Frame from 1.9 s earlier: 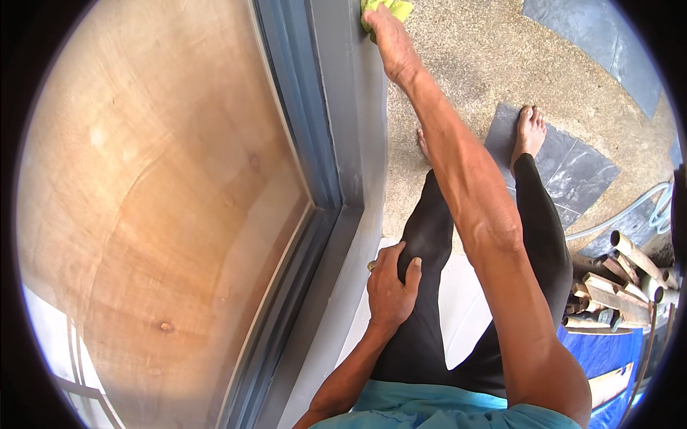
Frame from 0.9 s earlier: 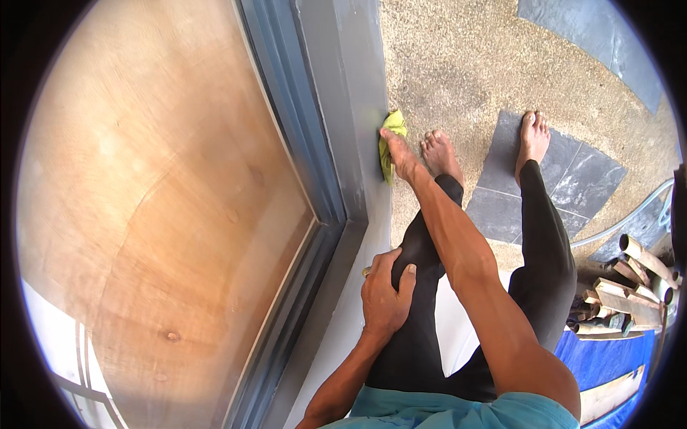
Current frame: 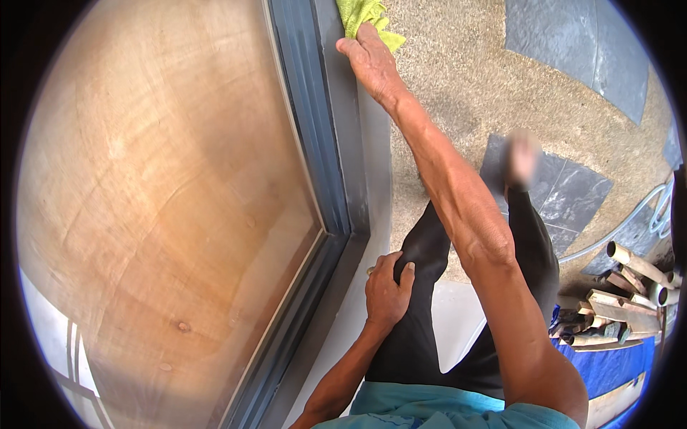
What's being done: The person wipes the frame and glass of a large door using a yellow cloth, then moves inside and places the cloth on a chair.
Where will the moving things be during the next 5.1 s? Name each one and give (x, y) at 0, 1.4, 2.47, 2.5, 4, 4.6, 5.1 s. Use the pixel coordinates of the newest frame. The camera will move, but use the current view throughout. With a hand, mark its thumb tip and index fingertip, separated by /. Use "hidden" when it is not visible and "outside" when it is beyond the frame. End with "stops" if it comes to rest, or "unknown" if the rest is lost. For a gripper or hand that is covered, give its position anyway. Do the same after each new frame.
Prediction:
yellow cloth: (365, 17) (502, 126) outside outside outside outside outside
left hand: (411, 266)/(401, 254) (466, 270)/(459, 244) (519, 227)/(509, 207) (519, 225)/(509, 206) (522, 224)/(512, 218) (520, 212)/(519, 207) (523, 217)/(520, 211)
right hand: (344, 49)/(360, 52) (513, 138)/(509, 121) outside outside (312, 28)/(296, 10) outside outside

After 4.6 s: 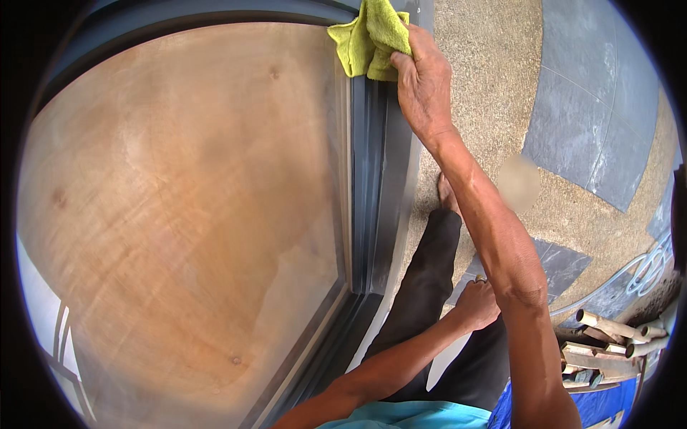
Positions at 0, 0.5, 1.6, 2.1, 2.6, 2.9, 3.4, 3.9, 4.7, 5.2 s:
yellow cloth: (370, 41) (391, 48) (381, 85) (384, 236) (439, 126) (428, 104) (427, 133) (438, 61) (435, 120) (438, 83)
left hand: (500, 299)/(501, 295) (502, 303)/(501, 298) (507, 310)/(505, 303) (511, 314)/(510, 309) (498, 315)/(496, 309) (509, 315)/(511, 303) (507, 309)/(506, 301) (508, 306)/(511, 297) (512, 306)/(514, 299) (516, 309)/(517, 296)
right hand: (396, 61)/(391, 26) (378, 71)/(363, 44) (397, 90)/(391, 77) (401, 225)/(391, 220) (440, 140)/(435, 135) (408, 129)/(412, 132) (402, 157)/(408, 153) (423, 80)/(417, 83) (423, 111)/(415, 116) (429, 81)/(420, 89)

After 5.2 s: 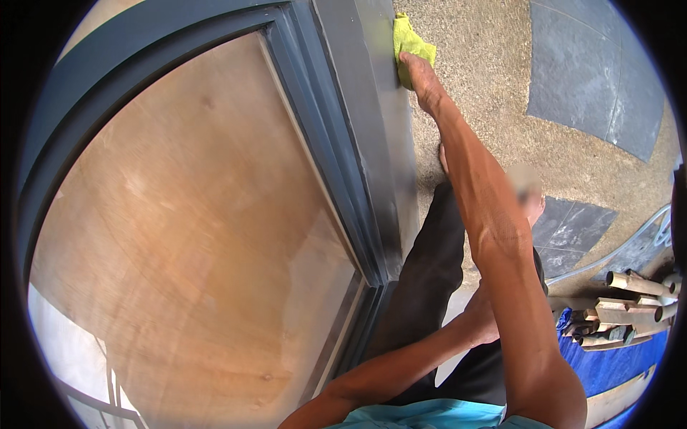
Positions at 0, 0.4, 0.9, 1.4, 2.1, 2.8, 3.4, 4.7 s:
yellow cloth: (411, 46) (407, 21) (410, 35) (413, 43) (396, 21) (401, 37) (415, 83) (410, 165)
left hand: (533, 312)/(536, 293) (523, 311)/(525, 297) (520, 312)/(525, 300) (526, 307)/(531, 292) (529, 305)/(534, 287) (534, 305)/(536, 291) (521, 307)/(527, 300) (504, 313)/(503, 312)
right hand: (399, 47)/(392, 57) (400, 43)/(396, 45) (408, 54)/(409, 55) (407, 58)/(408, 61) (400, 42)/(389, 35) (401, 66)/(402, 65) (412, 115)/(409, 105) (409, 179)/(404, 169)

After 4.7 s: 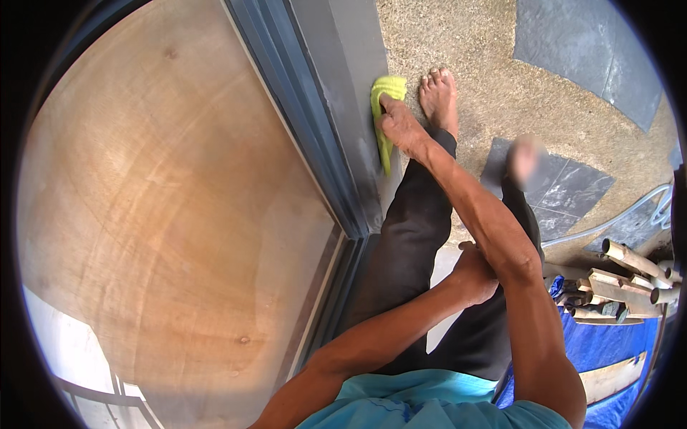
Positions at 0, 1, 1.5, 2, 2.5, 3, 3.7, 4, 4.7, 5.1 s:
yellow cloth: (385, 104) (400, 57) (381, 42) (341, 33) (354, 16) (389, 141) (388, 187) (479, 127) (384, 128) (370, 196)
left hand: (494, 269)/(493, 267) (513, 260)/(517, 255) (498, 268)/(501, 264) (509, 258)/(511, 257) (494, 272)/(498, 267) (508, 273)/(514, 263) (522, 267)/(518, 265) (497, 268)/(500, 257) (464, 272)/(454, 258) (450, 274)/(447, 265)
right hand: (384, 118)/(379, 109) (392, 78)/(384, 70) (370, 84)/(366, 66) (359, 99)/(344, 63) (350, 57)/(358, 40) (378, 108)/(378, 116) (385, 182)/(380, 173) (489, 150)/(482, 134) (388, 137)/(379, 120) (389, 204)/(382, 203)

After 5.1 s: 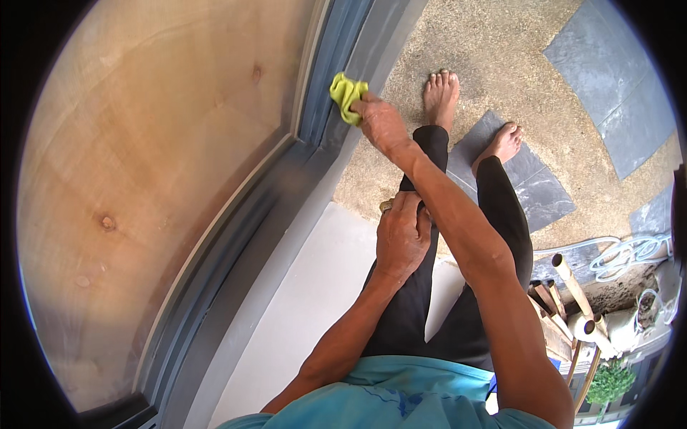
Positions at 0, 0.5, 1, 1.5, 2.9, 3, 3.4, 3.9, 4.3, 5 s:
yellow cloth: (348, 97) (392, 62) (360, 123) (348, 84) (344, 94) (347, 81) (383, 12) (347, 82) outside (355, 0)
left hand: (424, 211)/(424, 198) (410, 211)/(410, 198) (390, 211)/(391, 195) (380, 213)/(380, 196) (379, 218)/(382, 200) (379, 218)/(383, 200) (384, 215)/(388, 197) (381, 215)/(386, 196) (388, 211)/(392, 194) (388, 213)/(391, 195)
right hand: (364, 114)/(358, 109) (386, 78)/(386, 70) (363, 124)/(362, 119) (341, 128)/(338, 119) (359, 114)/(352, 107) (365, 101)/(357, 94) (384, 43)/(378, 33) (372, 89)/(364, 82) outside (353, 33)/(349, 20)

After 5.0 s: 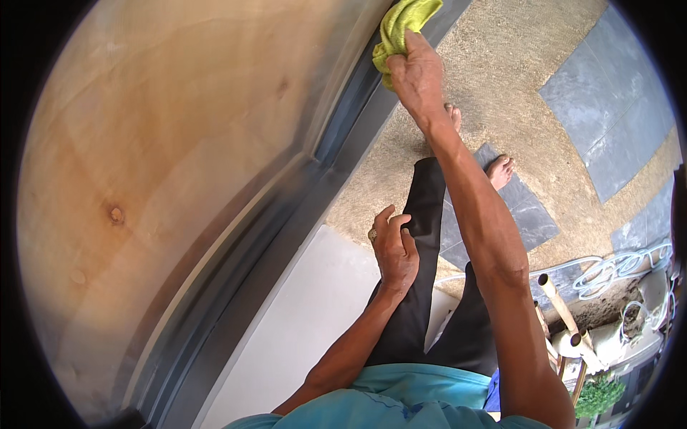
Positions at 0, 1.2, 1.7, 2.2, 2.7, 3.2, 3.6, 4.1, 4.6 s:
yellow cloth: (401, 34) (559, 208) (615, 290) (604, 304) hidden hidden hidden hidden hidden
left hand: (403, 233)/(407, 216) (438, 257)/(437, 243) (414, 259)/(412, 244) (423, 269)/(419, 249) (387, 270)/(381, 249) (376, 214)/(370, 188) (443, 143)/(421, 113) (586, 119)/(541, 79) (548, 117)/(496, 60)
right hand: (395, 64)/(391, 51) (563, 237)/(561, 225) (632, 314)/(630, 285) (627, 303)/(621, 286) unknown

